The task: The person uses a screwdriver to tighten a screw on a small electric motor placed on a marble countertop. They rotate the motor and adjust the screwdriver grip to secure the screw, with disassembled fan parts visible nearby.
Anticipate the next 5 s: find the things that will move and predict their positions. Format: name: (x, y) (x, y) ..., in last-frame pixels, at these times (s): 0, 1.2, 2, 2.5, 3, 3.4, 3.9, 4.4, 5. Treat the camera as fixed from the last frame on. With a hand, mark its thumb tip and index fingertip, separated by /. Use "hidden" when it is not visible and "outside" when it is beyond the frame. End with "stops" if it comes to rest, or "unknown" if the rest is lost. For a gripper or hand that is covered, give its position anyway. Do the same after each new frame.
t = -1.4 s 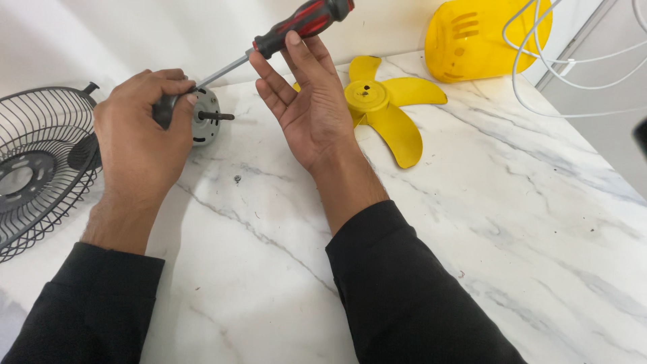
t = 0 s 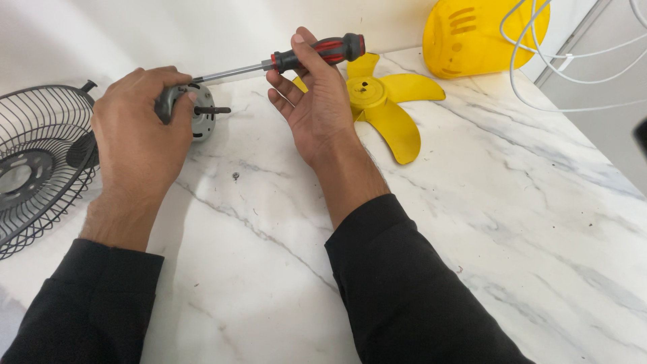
red and black screwdriver: (283, 62) (286, 68) (291, 71) (290, 70) (284, 72) (269, 72) stops
right hand: (299, 43)/(298, 32) (305, 41)/(300, 54) (316, 43)/(305, 48) (314, 45)/(303, 49) (300, 43)/(291, 62) (286, 45)/(272, 63) stops

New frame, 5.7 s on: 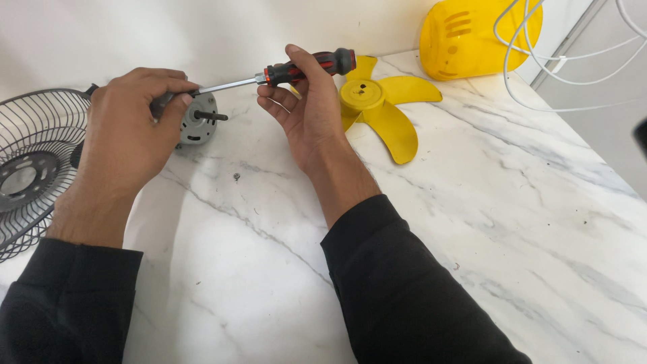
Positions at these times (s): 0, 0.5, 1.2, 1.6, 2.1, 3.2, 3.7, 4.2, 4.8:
red and black screwdriver: (277, 74) (276, 72) (274, 56) (274, 56) (276, 70) (277, 75) (267, 70) (271, 71) (283, 99)
left hand: (187, 98)/(193, 87) (189, 103)/(193, 92) (191, 99)/(189, 91) (199, 108)/(183, 86) (193, 104)/(188, 94) (189, 101)/(185, 92) (187, 105)/(180, 94) (190, 102)/(184, 92) (187, 105)/(187, 98)
right hand: (293, 48)/(291, 60) (287, 50)/(286, 42) (291, 44)/(295, 42) (291, 43)/(293, 46) (300, 44)/(292, 45) (299, 45)/(295, 48) (284, 54)/(310, 41) (295, 48)/(304, 45) (277, 57)/(306, 41)

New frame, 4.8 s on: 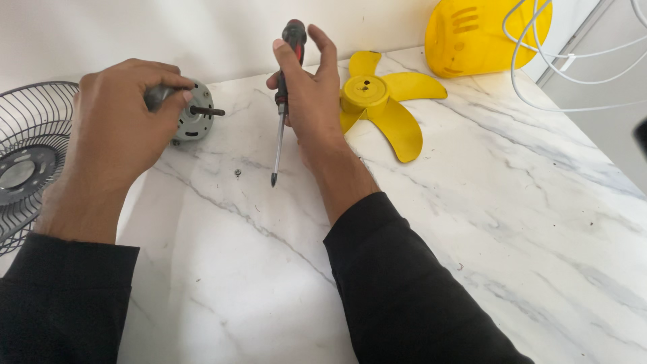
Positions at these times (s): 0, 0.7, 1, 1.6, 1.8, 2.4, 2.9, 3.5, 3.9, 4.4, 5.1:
red and black screwdriver: (284, 93) (264, 108) (262, 109) (238, 111) (243, 110) (245, 106) hidden hidden hidden hidden hidden
small metal screw: hidden hidden hidden hidden hidden hidden (179, 94) (184, 92) (184, 89) (192, 85) hidden
left hand: (186, 99)/(186, 91) (184, 97)/(185, 86) (180, 97)/(181, 88) (184, 105)/(182, 89) (182, 99)/(182, 92) (182, 95)/(174, 90) (186, 100)/(175, 95) (201, 97)/(180, 95) (197, 94)/(181, 92) (189, 91)/(186, 89) (202, 86)/(183, 10)
right hand: (278, 49)/(308, 33) (239, 86)/(266, 55) (236, 91)/(262, 60) (235, 126)/(239, 96) (244, 130)/(248, 100) (240, 128)/(240, 94) (228, 125)/(220, 103) (232, 99)/(218, 86) (213, 105)/(210, 77) (203, 86)/(206, 79) (205, 83)/(210, 84)

